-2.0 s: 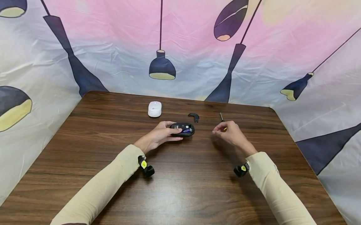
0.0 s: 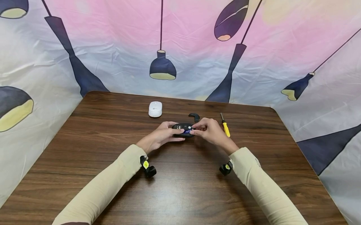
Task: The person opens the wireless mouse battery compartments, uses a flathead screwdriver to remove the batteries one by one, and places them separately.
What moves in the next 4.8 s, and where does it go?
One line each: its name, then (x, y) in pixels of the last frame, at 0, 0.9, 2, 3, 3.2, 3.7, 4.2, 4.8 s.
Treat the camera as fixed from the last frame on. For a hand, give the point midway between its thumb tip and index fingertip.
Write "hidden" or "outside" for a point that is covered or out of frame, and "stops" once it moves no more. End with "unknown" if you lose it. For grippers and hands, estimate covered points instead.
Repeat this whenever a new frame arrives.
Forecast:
blue battery: (188, 132) (189, 132) (198, 128) (207, 125) stops
right hand: (187, 131) (188, 131) (198, 126) (207, 123) stops

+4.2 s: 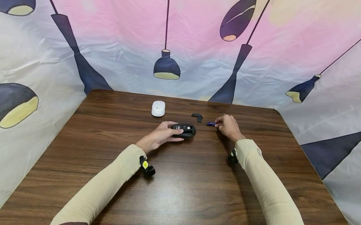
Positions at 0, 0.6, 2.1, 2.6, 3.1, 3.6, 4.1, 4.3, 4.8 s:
black wireless mouse: (184, 131) (184, 131) (193, 131) stops
left hand: (177, 129) (177, 130) (188, 129) (189, 128) (186, 127) (182, 127) (161, 128) (154, 124) (148, 114)
right hand: (211, 124) (211, 124) (210, 125) (209, 125) (208, 125) (200, 121) (171, 121) (164, 121) (160, 112)

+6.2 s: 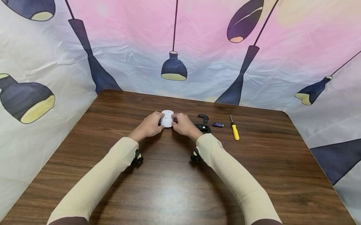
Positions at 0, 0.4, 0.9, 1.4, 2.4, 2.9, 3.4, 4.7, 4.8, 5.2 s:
white wireless mouse: (167, 119) (168, 124) (171, 131) (175, 137) (186, 146) (191, 149) (194, 151) stops
left hand: (159, 120) (161, 127) (163, 134) (168, 141) (179, 150) (184, 153) (186, 156) (188, 154) stops
right hand: (166, 121) (167, 126) (170, 133) (175, 139) (187, 149) (190, 150) stops

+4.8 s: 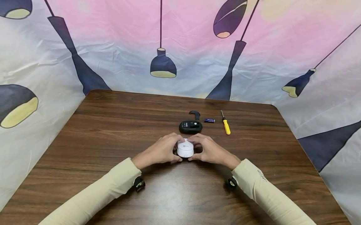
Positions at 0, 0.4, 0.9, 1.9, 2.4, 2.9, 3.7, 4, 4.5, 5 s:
white wireless mouse: (185, 148) (186, 147) (186, 145) (186, 140) (186, 140) (184, 141) stops
left hand: (179, 151) (179, 149) (179, 146) (180, 136) (180, 133) (179, 131) (180, 131) (180, 131) (181, 138) (180, 140)
right hand: (183, 150) (183, 148) (184, 145) (185, 134) (184, 134) stops

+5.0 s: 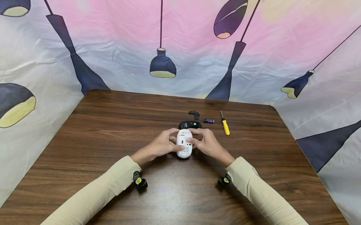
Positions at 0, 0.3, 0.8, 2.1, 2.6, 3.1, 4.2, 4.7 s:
white battery cover: (188, 134) (189, 134) (189, 134) (202, 130) (208, 137) stops
right hand: (182, 135) (182, 136) (184, 136) (198, 130) (205, 137) (204, 136) (204, 134) (212, 127)

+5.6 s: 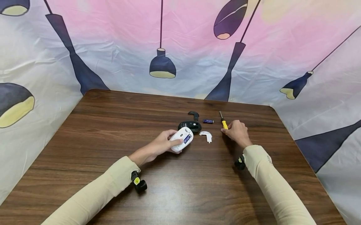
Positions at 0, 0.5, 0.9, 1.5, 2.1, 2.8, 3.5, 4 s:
white wireless mouse: (181, 139) (180, 137) (179, 136) (177, 133) stops
yellow-handled screwdriver: (224, 123) (225, 121) (226, 118) (217, 117) (210, 122) (204, 126) (200, 128) (201, 128)
left hand: (178, 139) (178, 139) (174, 136) (172, 133) stops
right hand: (221, 131) (226, 127) (228, 124) (222, 121) (216, 121) (209, 123) (202, 126) (204, 127)

